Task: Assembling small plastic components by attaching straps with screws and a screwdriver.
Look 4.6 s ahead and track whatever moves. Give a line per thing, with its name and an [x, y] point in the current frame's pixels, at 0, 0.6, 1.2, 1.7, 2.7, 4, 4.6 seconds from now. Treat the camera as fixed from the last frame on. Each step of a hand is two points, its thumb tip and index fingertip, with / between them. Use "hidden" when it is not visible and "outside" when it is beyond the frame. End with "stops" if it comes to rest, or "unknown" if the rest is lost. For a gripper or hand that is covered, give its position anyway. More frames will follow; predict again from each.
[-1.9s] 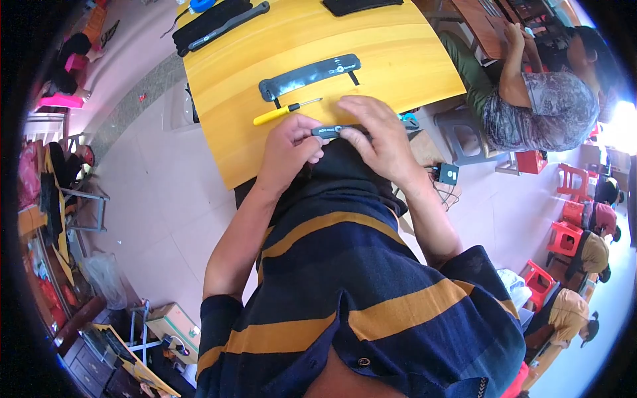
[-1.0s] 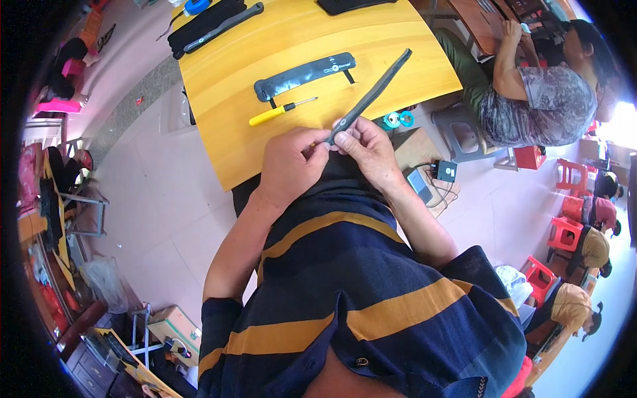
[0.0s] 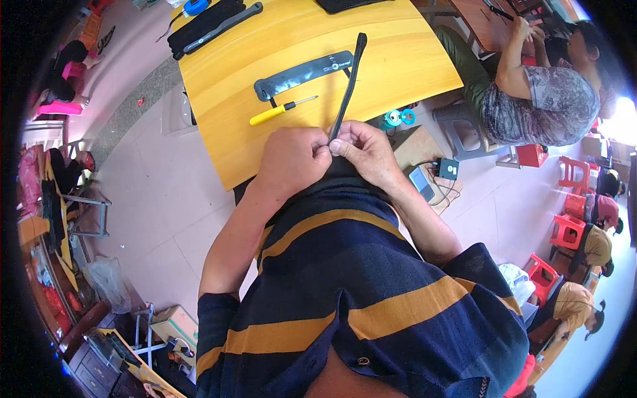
gray and black elastic strap with logo: [348, 90] [346, 88] [341, 89] [339, 90] [335, 88] [380, 109] [365, 110]
left hand: [324, 149]/[322, 147] [321, 147]/[323, 147] [320, 150]/[320, 150] [319, 148]/[319, 150] [316, 151]/[316, 150] [327, 135]/[327, 122] [321, 129]/[322, 120]
right hand: [330, 144]/[328, 137] [331, 140]/[325, 132] [329, 143]/[323, 136] [327, 144]/[324, 139] [323, 147]/[323, 140] [367, 112]/[352, 111] [364, 110]/[346, 119]

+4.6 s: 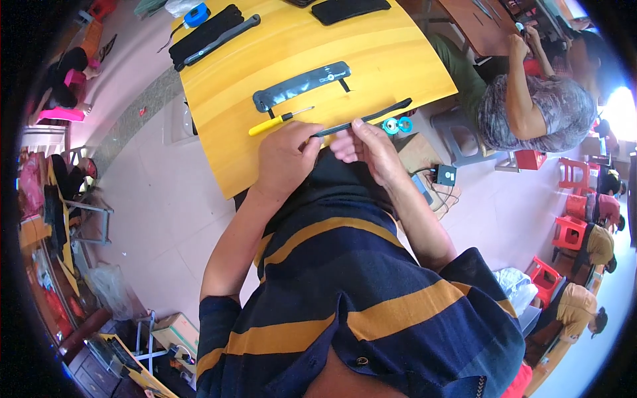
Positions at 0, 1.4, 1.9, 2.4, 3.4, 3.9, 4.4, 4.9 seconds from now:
gray and black elastic strap with logo: [360, 120] [336, 125] [331, 126] [328, 126] [322, 128] [316, 130] [313, 130] [318, 126]
left hand: [318, 140]/[319, 131] [278, 139]/[287, 126] [291, 150]/[300, 134] [294, 149]/[302, 132] [295, 145]/[300, 136] [290, 142]/[295, 136] [282, 144]/[290, 137] [290, 138]/[290, 136]
right hand: [359, 120]/[342, 130] [339, 126]/[344, 121] [333, 126]/[341, 121] [329, 127]/[337, 123] [319, 136]/[316, 128] stops

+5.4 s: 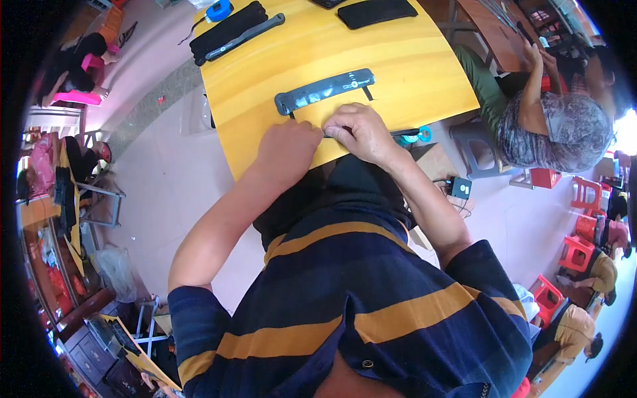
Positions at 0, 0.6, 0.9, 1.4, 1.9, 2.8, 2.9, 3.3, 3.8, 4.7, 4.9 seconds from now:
gray and black elastic strap with logo: [396, 132] [392, 132] [392, 132] [395, 134] [327, 132] [351, 139] [351, 139] [330, 121] [347, 130] [355, 178] [360, 181]
left hand: [306, 143]/[309, 142] [299, 144]/[305, 137] [299, 144]/[301, 139] [305, 143]/[305, 139] [302, 145]/[309, 133] [301, 121]/[303, 123] [300, 122]/[303, 123] [284, 137]/[290, 130] [326, 133]/[320, 130] [340, 152]/[336, 165] [339, 150]/[338, 170]
right hand: [329, 131]/[330, 128] [330, 129]/[333, 128] [329, 130]/[333, 128] [327, 130]/[335, 131] [328, 132]/[332, 130] [325, 125]/[331, 125] [325, 123]/[329, 123] [336, 117]/[341, 118] [351, 130]/[357, 132] [341, 142]/[347, 154] [349, 135]/[352, 152]

